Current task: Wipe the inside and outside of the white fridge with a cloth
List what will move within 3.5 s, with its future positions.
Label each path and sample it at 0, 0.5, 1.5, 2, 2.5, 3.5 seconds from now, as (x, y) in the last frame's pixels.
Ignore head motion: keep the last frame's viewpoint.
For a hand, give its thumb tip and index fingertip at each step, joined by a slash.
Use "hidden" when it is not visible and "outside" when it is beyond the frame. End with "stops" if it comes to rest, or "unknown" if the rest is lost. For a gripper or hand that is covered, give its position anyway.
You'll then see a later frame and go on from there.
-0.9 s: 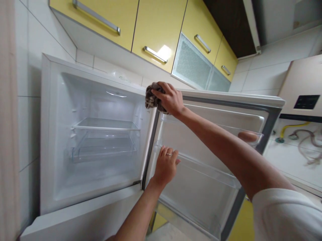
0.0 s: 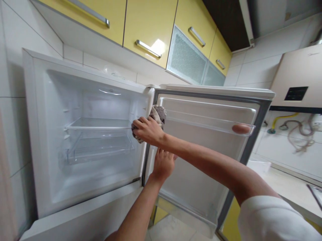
grey and cream patterned cloth: (150, 122) (186, 125) hidden hidden hidden (73, 199)
left hand: (174, 154)/(174, 151) (175, 155)/(175, 147) (178, 154)/(177, 148) (177, 154)/(176, 148) (139, 178)/(143, 173) (91, 202)/(75, 189)
right hand: (136, 132)/(138, 134) (179, 135)/(173, 135) unknown

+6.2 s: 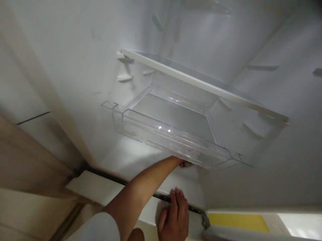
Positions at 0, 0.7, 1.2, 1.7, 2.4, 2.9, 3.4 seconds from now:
grey and cream patterned cloth: hidden hidden (155, 149) (160, 164) (130, 151) (130, 151) (127, 161)
right hand: (169, 208)/(174, 192) (171, 208)/(172, 192) (171, 209)/(172, 192) (170, 210)/(172, 193) (169, 211)/(171, 193) (169, 208)/(171, 193) (169, 201)/(170, 187)

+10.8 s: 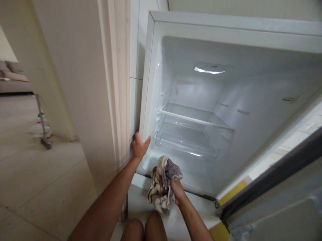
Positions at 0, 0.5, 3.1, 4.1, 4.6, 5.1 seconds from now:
grey and cream patterned cloth: hidden (186, 190) (176, 196) (170, 124) (171, 125) (172, 126)
left hand: (149, 137)/(140, 133) (144, 160)/(144, 158) (191, 236)/(169, 195) (172, 130)/(165, 123) unknown

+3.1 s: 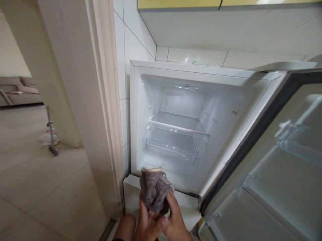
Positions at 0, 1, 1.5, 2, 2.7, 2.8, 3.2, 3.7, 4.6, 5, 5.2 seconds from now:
grey and cream patterned cloth: (155, 189) (157, 131) (162, 132) (164, 132) (171, 131) (176, 133) (183, 141) (178, 147) (158, 130) (155, 126) (155, 125)
left hand: (160, 215)/(153, 190) (159, 137)/(153, 131) unknown
right hand: (153, 212)/(157, 191) (176, 179)/(175, 174) (177, 160)/(182, 152) (169, 154)/(178, 148) stops

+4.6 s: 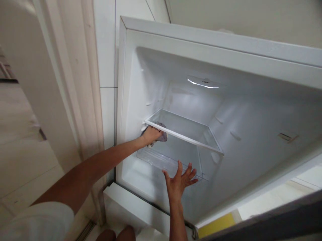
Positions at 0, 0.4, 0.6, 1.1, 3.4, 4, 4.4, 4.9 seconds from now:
grey and cream patterned cloth: (156, 133) (153, 127) (154, 126) (159, 122) (162, 121) (187, 128) (201, 137) (174, 137)
left hand: (158, 134)/(162, 130) (156, 130)/(160, 127) (157, 128)/(160, 124) (164, 121)/(165, 119) (158, 113)/(166, 113) (182, 120)/(190, 122) (199, 129)/(205, 133) (168, 130)/(173, 127)

